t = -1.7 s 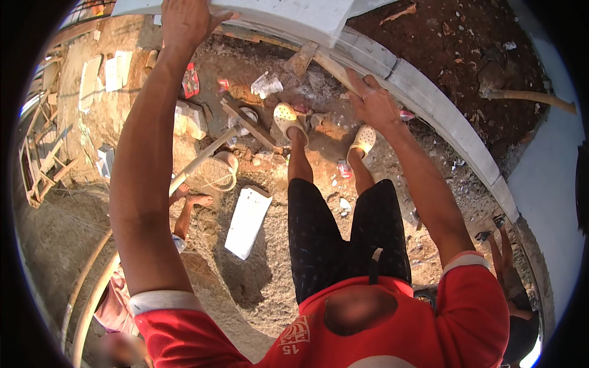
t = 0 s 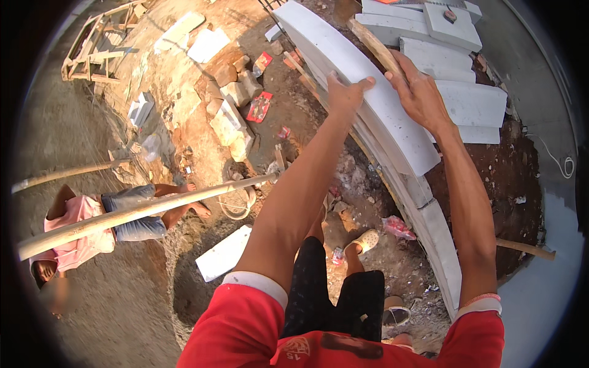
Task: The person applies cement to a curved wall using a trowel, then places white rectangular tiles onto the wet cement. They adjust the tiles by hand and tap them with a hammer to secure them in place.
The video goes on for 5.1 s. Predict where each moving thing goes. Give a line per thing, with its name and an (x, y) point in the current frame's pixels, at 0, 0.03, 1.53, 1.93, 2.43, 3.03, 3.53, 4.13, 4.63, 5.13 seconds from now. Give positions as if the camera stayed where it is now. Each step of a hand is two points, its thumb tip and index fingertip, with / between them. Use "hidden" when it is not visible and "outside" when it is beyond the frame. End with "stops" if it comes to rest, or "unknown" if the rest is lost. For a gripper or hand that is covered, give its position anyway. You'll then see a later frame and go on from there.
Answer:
wooden-handled hammer: (375, 48) (366, 36) (387, 288) (370, 256) (358, 243) (364, 243) stops
white mortar bucket: (396, 313) (396, 313) (396, 313) (396, 313) (396, 313) (396, 313) (396, 310) (394, 295) (380, 273) (379, 253)
metal masonry trowel: hidden hidden hidden (384, 322) (384, 322) (383, 316) (395, 322) (371, 300) (367, 286) (387, 264)
left hand: (375, 81)/(342, 73) (375, 82)/(343, 73) (351, 187)/(348, 183) (306, 271)/(301, 267) (278, 264)/(277, 260) (382, 309)/(394, 297) (394, 307)/(392, 303) (384, 286)/(378, 285) (366, 265)/(357, 266) (357, 243)/(349, 247)
right hand: (394, 77)/(398, 57) (381, 59)/(385, 40) (378, 311)/(389, 298) (360, 269)/(363, 268) (356, 259)/(363, 255) (379, 315)/(373, 312) (377, 330)/(380, 329) (363, 313)/(368, 306) (364, 299)/(364, 291) (378, 292)/(374, 285)

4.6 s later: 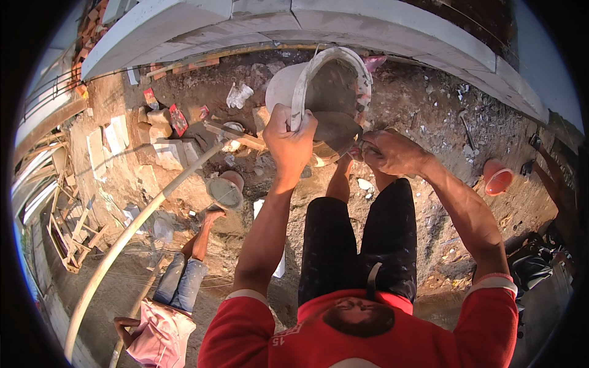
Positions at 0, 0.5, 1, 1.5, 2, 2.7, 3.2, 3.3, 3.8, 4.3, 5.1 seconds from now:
white mortar bucket: (322, 99) (289, 84) (256, 87) (239, 108) (247, 101) (249, 96) (265, 76) (267, 76) (280, 67) (258, 69) (254, 72)
metal masonry trowel: (339, 132) (329, 87) (290, 21) (293, 40) (294, 29) outside (370, 2) (346, 29) (310, 74) (323, 21) (338, 13)
left hand: (307, 113)/(297, 123) (267, 104)/(262, 117) (240, 110)/(238, 121) (226, 126)/(222, 137) (231, 120)/(227, 131) (235, 115)/(231, 124) (249, 95)/(244, 101) (254, 94)/(248, 100) (273, 87)/(262, 96) (247, 87)/(240, 90) (243, 90)/(238, 94)
right hand: (367, 152)/(364, 144) (375, 127)/(365, 127) (328, 63)/(326, 43) (318, 73)/(319, 54) (324, 71)/(327, 52) (354, 33)/(365, 22) (388, 48)/(397, 42) (379, 80)/(383, 76) (334, 97)/(343, 100) (368, 61)/(368, 59) (371, 61)/(375, 43)

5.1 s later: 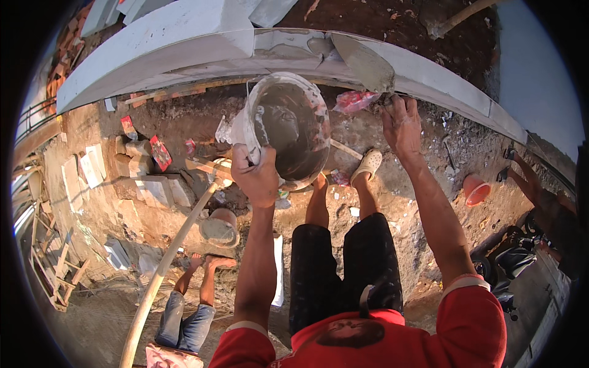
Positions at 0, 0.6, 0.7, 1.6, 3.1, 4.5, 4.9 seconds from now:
white mortar bucket: (283, 130) (301, 127) (305, 127) (375, 134) (371, 125) (301, 140) (300, 138)
metal masonry trowel: (366, 64) (418, 60) (404, 64) (375, 148) (383, 123) (363, 80) (391, 87)
left hand: (266, 147)/(261, 153) (282, 143)/(273, 154) (286, 142)/(276, 153) (357, 147)/(349, 156) (357, 140)/(349, 150) (277, 157)/(273, 166) (276, 154)/(271, 162)
right hand: (387, 114)/(395, 98) (421, 111)/(429, 98) (412, 114)/(420, 100) (401, 180)/(400, 175) (409, 166)/(410, 156) (369, 120)/(376, 112) (384, 122)/(392, 119)

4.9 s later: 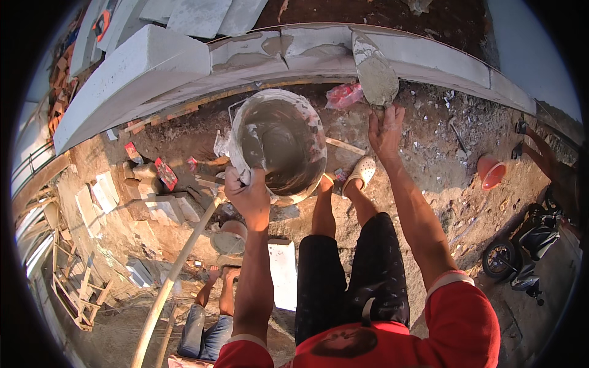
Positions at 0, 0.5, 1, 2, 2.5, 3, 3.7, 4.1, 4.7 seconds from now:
white mortar bucket: (278, 145) (306, 131) (350, 128) (336, 132) (354, 131) (370, 131) (400, 131) (385, 126) (374, 143)
metal masonry trowel: (375, 74) (363, 141) (358, 146) (403, 103) (420, 89) (467, 63) (407, 131) (432, 80) (414, 92)
left hand: (256, 166)/(251, 174) (290, 148)/(281, 158) (335, 145)/(325, 155) (308, 146)/(302, 151) (326, 145)/(322, 151) (344, 147)/(342, 151) (378, 139)/(374, 147) (359, 139)/(358, 143) (346, 157)/(344, 165)
right hand: (374, 113)/(382, 108) (384, 180)/(390, 172) (382, 170)/(384, 182) (405, 131)/(415, 128) (426, 130)/(433, 123) (469, 104)/(473, 97) (437, 177)/(435, 166) (435, 119)/(442, 108) (419, 130)/(425, 123)

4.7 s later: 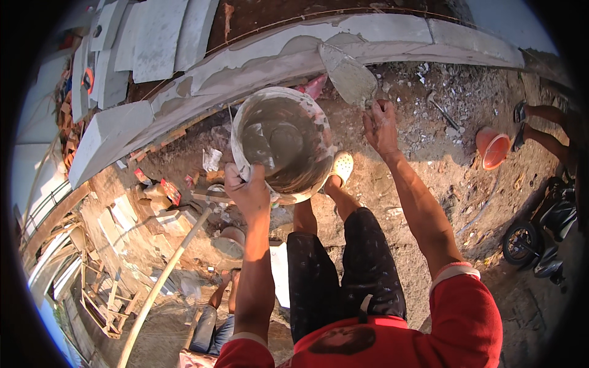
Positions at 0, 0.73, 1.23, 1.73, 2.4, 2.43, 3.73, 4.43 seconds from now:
white mortar bucket: (283, 144) (237, 162) (186, 177) (167, 196) (175, 194) (175, 195) (185, 165) (172, 173)
metal masonry trowel: (351, 76) (268, 166) (201, 136) (156, 147) (169, 131) (165, 130) (216, 158) (135, 117)
left hand: (256, 164)/(251, 171) (236, 182)/(229, 194) (176, 200)/(174, 208) (159, 219)/(156, 219) (165, 218)/(164, 218) (165, 217)/(164, 218) (173, 187)/(169, 198) (162, 196)/(157, 191)
right hand: (366, 115)/(371, 106) (290, 188)/(299, 182) (229, 186)/(221, 180) (153, 194)/(158, 180) (152, 176)/(161, 166) (151, 179)/(159, 168) (243, 191)/(249, 200) (149, 167)/(155, 149)

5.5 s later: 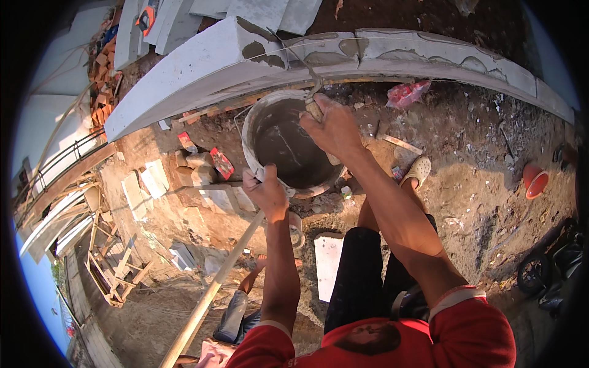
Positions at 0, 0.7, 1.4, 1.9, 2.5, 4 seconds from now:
white mortar bucket: (293, 144) (296, 141) (289, 141) (283, 146) (294, 145) (408, 154)
metal masonry trowel: (300, 63) (297, 72) (290, 90) (295, 79) (304, 69) (473, 184)
left hand: (269, 165)/(266, 172) (272, 164)/(268, 168) (263, 165)/(258, 170) (260, 168)/(256, 171) (271, 165)/(266, 166) (427, 194)/(402, 179)
right hand: (301, 114)/(311, 99) (291, 136)/(300, 125) (267, 150)/(278, 136) (286, 149)/(293, 130) (297, 120)/(313, 89) (468, 218)/(464, 213)

